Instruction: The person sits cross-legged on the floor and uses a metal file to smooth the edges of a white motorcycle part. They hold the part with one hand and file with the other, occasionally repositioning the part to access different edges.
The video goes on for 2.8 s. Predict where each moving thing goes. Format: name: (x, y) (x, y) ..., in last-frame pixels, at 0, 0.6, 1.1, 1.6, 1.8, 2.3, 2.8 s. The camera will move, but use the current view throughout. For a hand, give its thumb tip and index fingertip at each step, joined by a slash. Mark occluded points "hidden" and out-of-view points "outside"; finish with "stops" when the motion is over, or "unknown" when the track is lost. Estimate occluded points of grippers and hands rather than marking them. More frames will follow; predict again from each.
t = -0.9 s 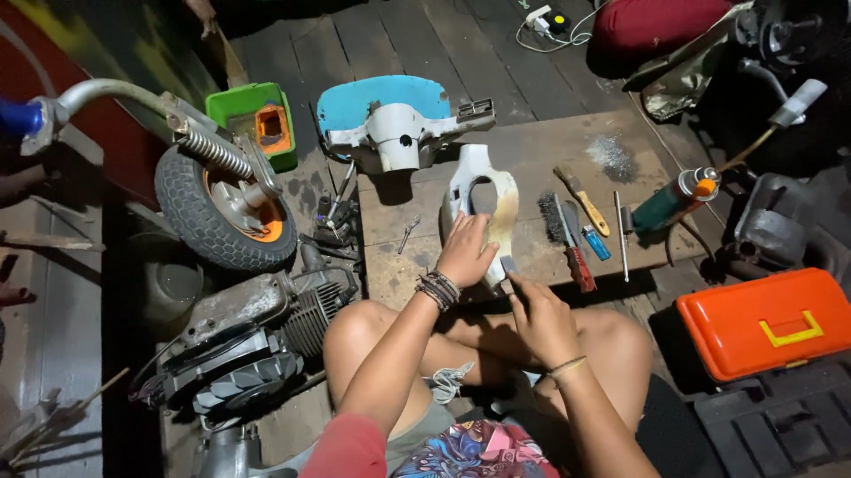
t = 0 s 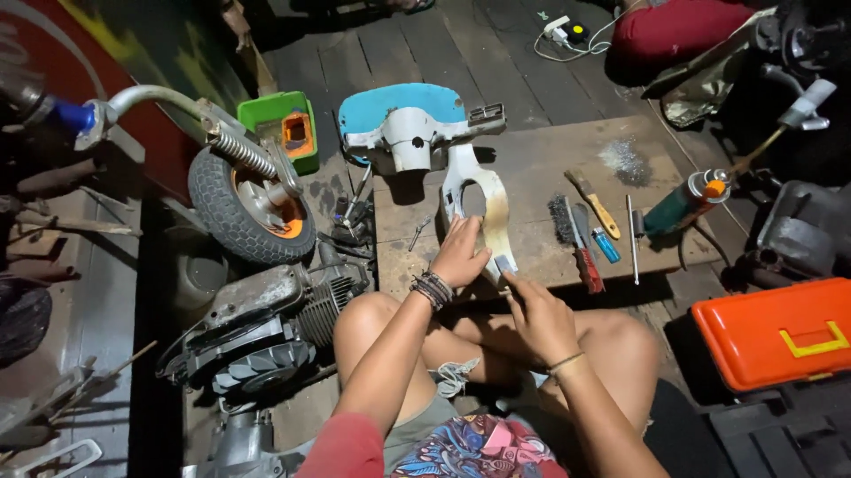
metal file: (505, 271) (504, 267) (502, 265) (503, 264) (509, 272) (510, 263) (506, 251)
right hand: (511, 299)/(505, 275) (509, 295)/(503, 272) (507, 296)/(500, 272) (506, 293)/(499, 269) (512, 298)/(505, 273) (514, 291)/(507, 265) (510, 280)/(504, 255)

